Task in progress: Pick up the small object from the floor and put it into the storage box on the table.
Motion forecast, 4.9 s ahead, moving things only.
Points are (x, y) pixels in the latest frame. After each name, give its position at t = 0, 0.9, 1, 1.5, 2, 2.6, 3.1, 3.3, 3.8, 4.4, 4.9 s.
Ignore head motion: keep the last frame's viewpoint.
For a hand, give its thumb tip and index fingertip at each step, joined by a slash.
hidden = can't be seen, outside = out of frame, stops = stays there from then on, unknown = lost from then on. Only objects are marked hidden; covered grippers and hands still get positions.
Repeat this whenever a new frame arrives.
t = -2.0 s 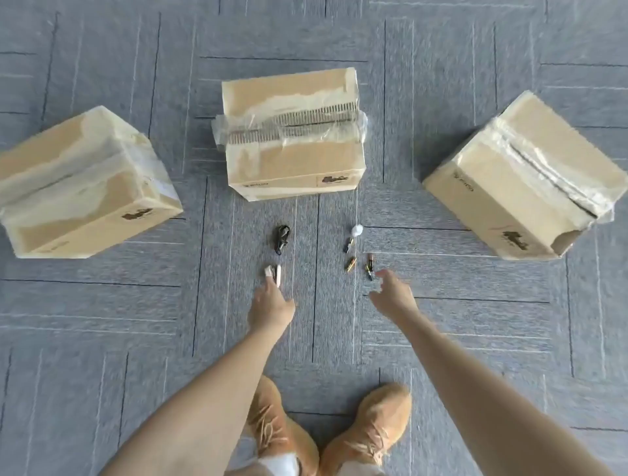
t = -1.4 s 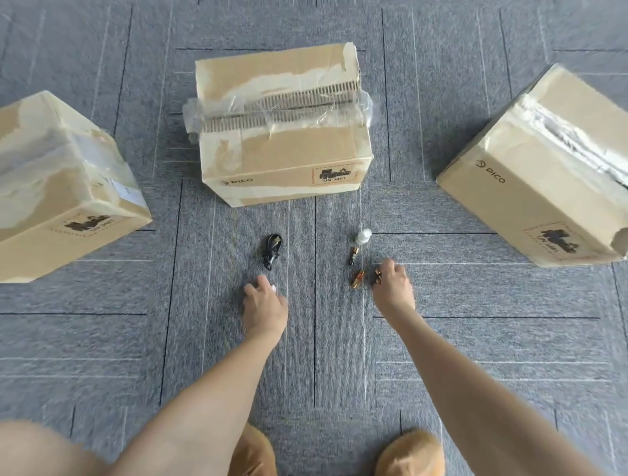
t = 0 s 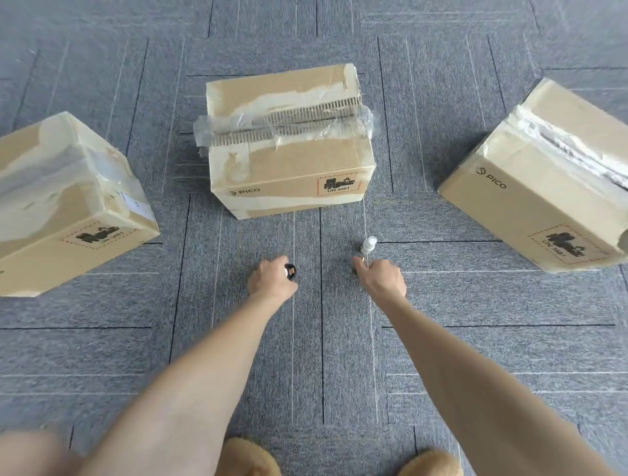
coiled black cable: (289, 271) (294, 276) (293, 275) (296, 277) (181, 310) hidden hidden hidden hidden hidden hidden
small white bottle: (368, 245) (368, 245) (368, 245) (361, 239) (260, 226) hidden hidden hidden hidden hidden hidden
small pale pink stapler: (286, 272) (290, 274) (290, 273) (289, 276) (166, 315) hidden hidden hidden hidden hidden hidden
left hand: (291, 286)/(286, 272) (301, 284)/(287, 270) (302, 284)/(287, 271) (300, 291)/(296, 273) (194, 324)/(173, 286) unknown
right hand: (358, 258)/(368, 281) (382, 273)/(382, 270) (376, 268)/(382, 267) (351, 250)/(364, 257) (248, 273)/(276, 299) unknown

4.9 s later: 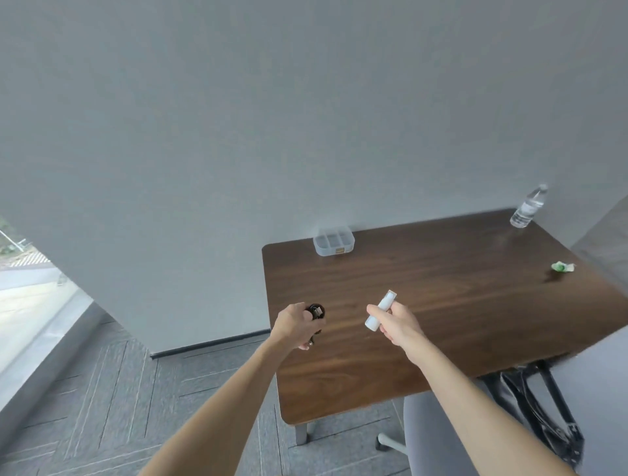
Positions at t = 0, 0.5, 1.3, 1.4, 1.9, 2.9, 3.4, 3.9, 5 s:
coiled black cable: (315, 313) (321, 250) (317, 226) (316, 228) (318, 234) (324, 235) stops
small white bottle: (381, 309) (363, 243) (338, 218) (336, 221) (333, 229) stops
small pale pink stapler: hidden hidden hidden hidden hidden (320, 214) (323, 222) (325, 223) (324, 230)
bunch of small batteries: hidden hidden hidden hidden hidden (338, 218) (337, 221) (334, 224) (336, 231)
left hand: (320, 324)/(312, 325) (321, 247)/(322, 249) (317, 222)/(311, 223) (316, 224)/(311, 225) (320, 229)/(314, 229) (322, 238)/(320, 234) (325, 241)/(320, 239) (320, 240)/(316, 242) (243, 313)/(235, 312)
right hand: (370, 310)/(375, 319) (361, 237)/(363, 246) (335, 217)/(334, 216) (333, 220)/(333, 220) (331, 228)/(331, 229) (340, 238)/(336, 233) (337, 240)/(335, 237) (337, 240)/(335, 236) (269, 291)/(266, 292)

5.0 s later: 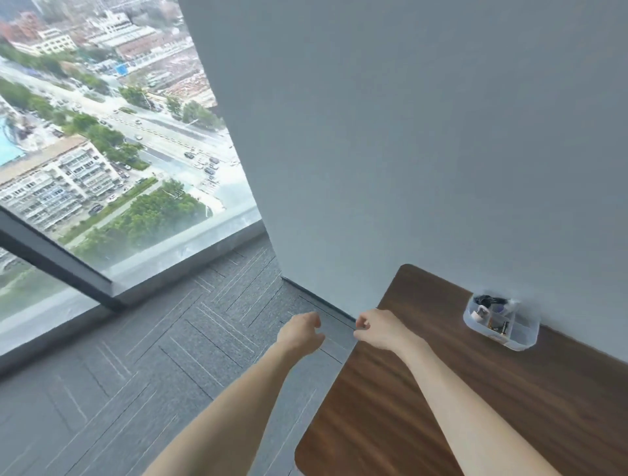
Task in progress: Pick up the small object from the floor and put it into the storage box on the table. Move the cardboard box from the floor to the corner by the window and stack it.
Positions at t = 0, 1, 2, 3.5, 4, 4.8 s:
left hand: (320, 332)/(317, 323) outside unknown
right hand: (357, 333)/(356, 329) outside unknown

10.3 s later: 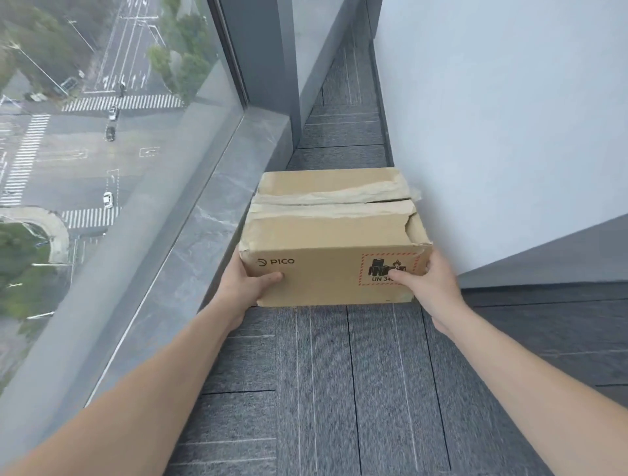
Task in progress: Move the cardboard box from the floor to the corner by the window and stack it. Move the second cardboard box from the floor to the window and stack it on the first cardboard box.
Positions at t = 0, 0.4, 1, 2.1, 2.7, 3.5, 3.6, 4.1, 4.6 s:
cardboard box with torn corner: (334, 238) (335, 226) (338, 199) hidden hidden hidden hidden hidden hidden
left hand: (281, 279)/(264, 257) (289, 271)/(271, 250) (296, 245)/(278, 222) unknown
right hand: (386, 273)/(404, 255) (376, 273)/(400, 241) (376, 242)/(394, 214) unknown

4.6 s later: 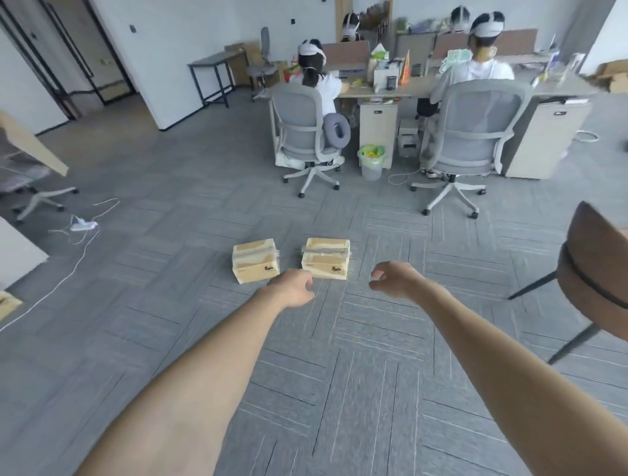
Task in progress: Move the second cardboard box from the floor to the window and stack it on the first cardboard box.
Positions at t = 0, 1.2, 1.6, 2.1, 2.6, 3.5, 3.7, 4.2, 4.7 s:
cardboard box with exposed corrugated strip: (326, 258) (326, 258) (326, 258) (326, 258) (326, 258) (325, 253) (326, 240) (336, 165) (383, 70)
left hand: (312, 293)/(309, 285) (303, 202)/(303, 202) (305, 207)/(304, 208) (306, 251)/(304, 251) (309, 275)/(302, 273) (309, 261)/(307, 261) (311, 245)/(307, 245) (317, 167)/(314, 164) (356, 67)/(350, 69)
right hand: (372, 284)/(373, 277) (337, 201)/(335, 203) (339, 206)/(338, 209) (338, 246)/(338, 246) (339, 272)/(348, 271) (334, 257)/(341, 256) (335, 237)/(341, 238) (347, 166)/(353, 160) (392, 73)/(405, 59)

